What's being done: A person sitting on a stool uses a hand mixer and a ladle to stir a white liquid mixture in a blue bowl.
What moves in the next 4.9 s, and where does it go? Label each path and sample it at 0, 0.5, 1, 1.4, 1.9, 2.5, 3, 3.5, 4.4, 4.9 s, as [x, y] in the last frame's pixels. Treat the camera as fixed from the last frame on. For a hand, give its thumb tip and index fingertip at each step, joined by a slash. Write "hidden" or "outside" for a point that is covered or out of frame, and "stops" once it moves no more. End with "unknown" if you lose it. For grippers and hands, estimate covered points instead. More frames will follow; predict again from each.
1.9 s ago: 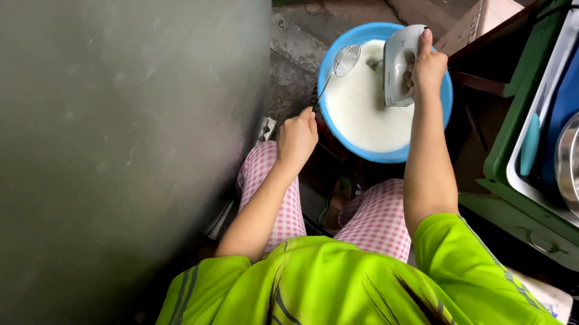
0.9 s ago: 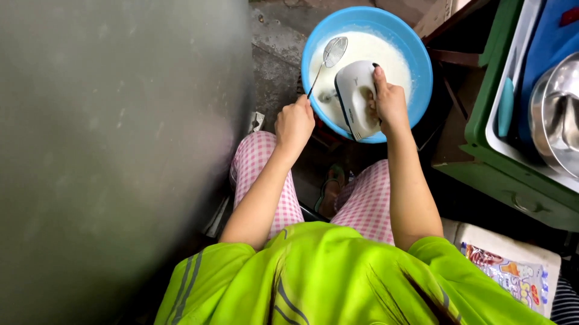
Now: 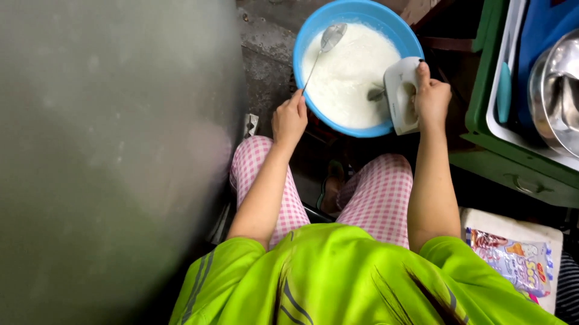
white electric hand mixer: [402, 94] [392, 53] [390, 72] [395, 82] [406, 96] [413, 137] [427, 140] [419, 139] [409, 140] [405, 141]
metal strainer ladle: [323, 49] [324, 44] [325, 46] [329, 50] [333, 52] [329, 65] [350, 62] [375, 70] [378, 59] [330, 83]
left hand: [302, 100]/[302, 90] [304, 96]/[304, 85] [306, 97]/[305, 87] [306, 99]/[307, 89] [307, 102]/[308, 92] [324, 92]/[322, 94] [334, 96]/[329, 94] [347, 98]/[349, 98] [349, 92]/[353, 90] [326, 103]/[321, 105]
right hand: [422, 66]/[415, 87] [416, 14]/[412, 47] [425, 34]/[404, 68] [427, 55]/[409, 80] [445, 78]/[416, 103] [448, 147]/[413, 155] [457, 153]/[422, 158] [442, 151]/[412, 159] [435, 153]/[405, 160] [433, 154]/[403, 161]

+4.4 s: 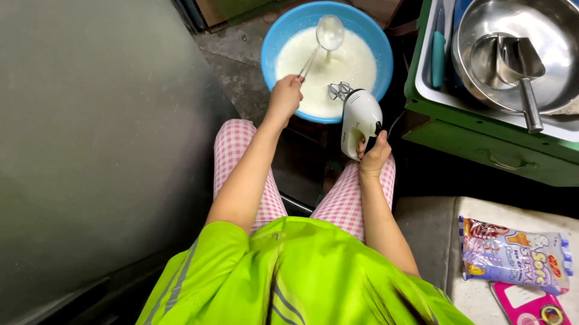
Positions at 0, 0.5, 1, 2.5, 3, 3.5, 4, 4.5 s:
metal strainer ladle: [319, 47] [294, 79] [300, 41] [327, 44] [301, 82] stops
left hand: [297, 79]/[304, 79] [292, 97]/[289, 100] [281, 72]/[284, 64] [303, 74]/[314, 71] [292, 97]/[296, 97] [290, 105]/[293, 100] [293, 99]/[298, 89] [288, 93]/[295, 91]
right hand: [386, 130]/[362, 141] [384, 132]/[360, 142] [384, 131]/[360, 142] [384, 130]/[361, 142] [384, 129]/[360, 140] [382, 133]/[364, 145] [359, 134]/[361, 138] [382, 128]/[367, 143]

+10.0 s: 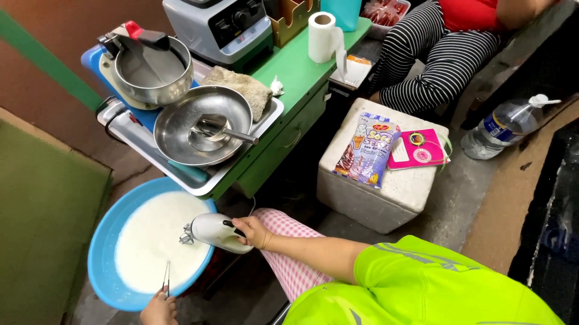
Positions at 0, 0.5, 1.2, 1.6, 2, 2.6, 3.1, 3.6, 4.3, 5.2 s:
left hand: [161, 292]/[169, 286] [159, 292]/[167, 285] [159, 297]/[166, 288] [153, 299]/[160, 293] [155, 293]/[163, 287] [158, 293]/[162, 288] [156, 298]/[165, 292] [153, 303]/[159, 296] [158, 290]/[167, 284] [160, 289]/[172, 288]

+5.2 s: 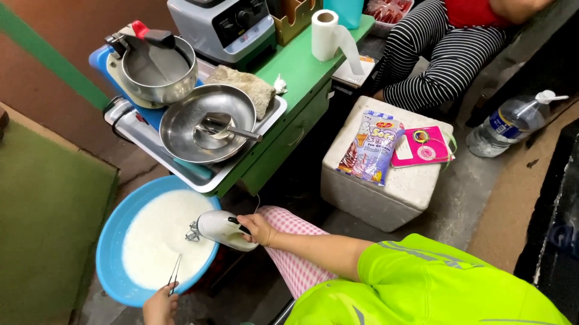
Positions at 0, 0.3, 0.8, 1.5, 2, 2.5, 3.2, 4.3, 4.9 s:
metal strainer ladle: [177, 265] [176, 263] [166, 252] [168, 249] [173, 248] [177, 253] [172, 253] [176, 261] [150, 256]
left hand: [166, 285]/[178, 285] [163, 284]/[177, 285] [159, 288]/[170, 284] [166, 286]/[176, 283] [175, 282]/[179, 276] [180, 278]/[185, 273] [174, 285]/[179, 279] [180, 287]/[185, 283] [164, 295]/[170, 283]

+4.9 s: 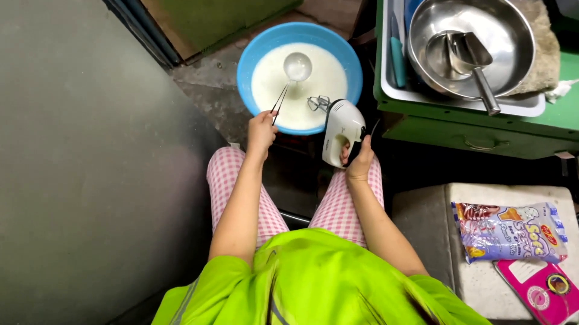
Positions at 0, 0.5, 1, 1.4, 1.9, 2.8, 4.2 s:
metal strainer ladle: [289, 81] [283, 99] [289, 79] [290, 72] [285, 92] [293, 88] [299, 89]
left hand: [269, 115]/[277, 112] [266, 119]/[271, 120] [272, 107]/[279, 107] [272, 102]/[279, 101] [274, 104]/[275, 111] [281, 106]/[285, 110] [279, 113]/[282, 114]

